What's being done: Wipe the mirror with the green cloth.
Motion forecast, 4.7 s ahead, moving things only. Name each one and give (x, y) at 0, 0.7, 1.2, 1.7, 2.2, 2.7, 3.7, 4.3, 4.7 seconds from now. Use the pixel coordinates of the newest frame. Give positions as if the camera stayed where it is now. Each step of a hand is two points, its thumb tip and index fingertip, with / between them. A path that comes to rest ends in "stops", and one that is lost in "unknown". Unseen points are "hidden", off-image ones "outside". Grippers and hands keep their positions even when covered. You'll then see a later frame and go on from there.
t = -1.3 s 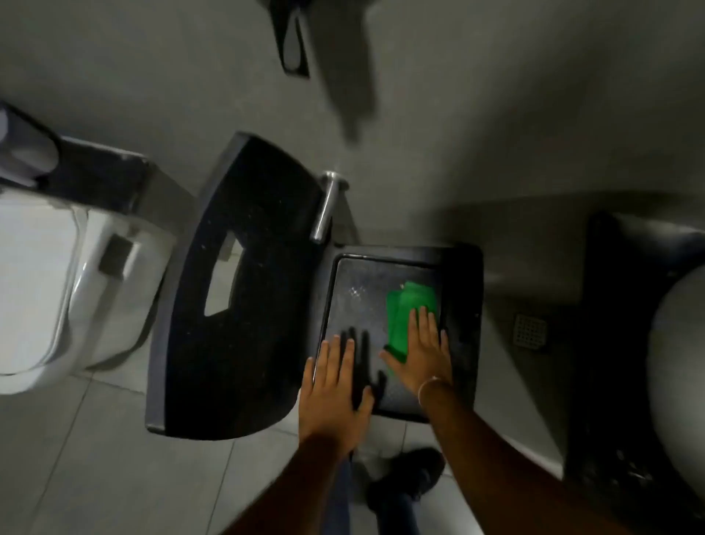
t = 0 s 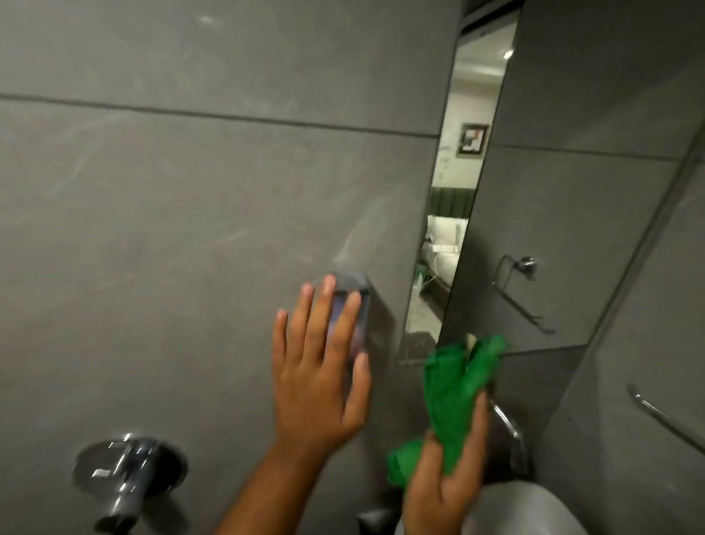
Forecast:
green cloth: (449, 403) (417, 297) (456, 29) outside outside (675, 52) (592, 300) (448, 343) (415, 353)
left hand: (363, 338)/(349, 273) (402, 151)/(401, 82) (398, 145)/(395, 79) (421, 147)/(412, 86) (426, 151)/(427, 91) (419, 159)/(429, 93) (431, 158)/(430, 94) stops
right hand: (431, 412)/(476, 365) (400, 308)/(427, 282) (441, 42)/outside outside outside (698, 21)/outside (590, 299)/(622, 275) (420, 345)/(452, 318) (397, 356)/(408, 325)

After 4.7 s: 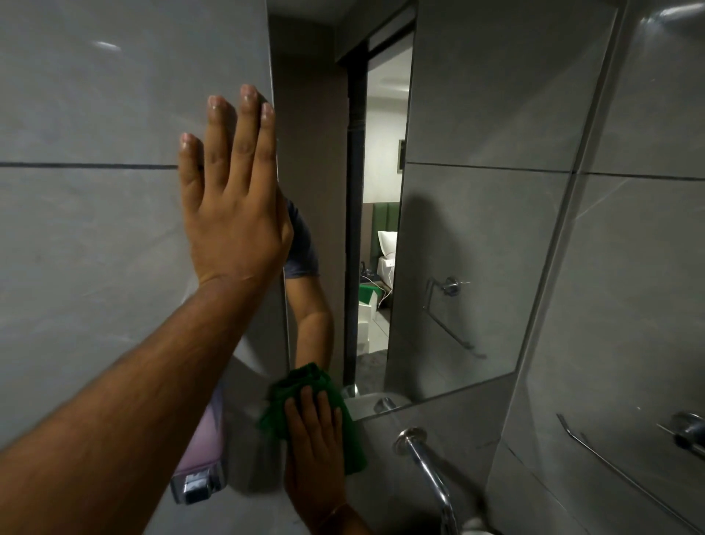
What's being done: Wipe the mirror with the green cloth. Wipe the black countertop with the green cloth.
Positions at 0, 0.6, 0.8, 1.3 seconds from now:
green cloth: (312, 421) outside outside outside
left hand: (274, 185)/(248, 104) outside outside outside
right hand: (291, 427)/(299, 388) outside outside outside

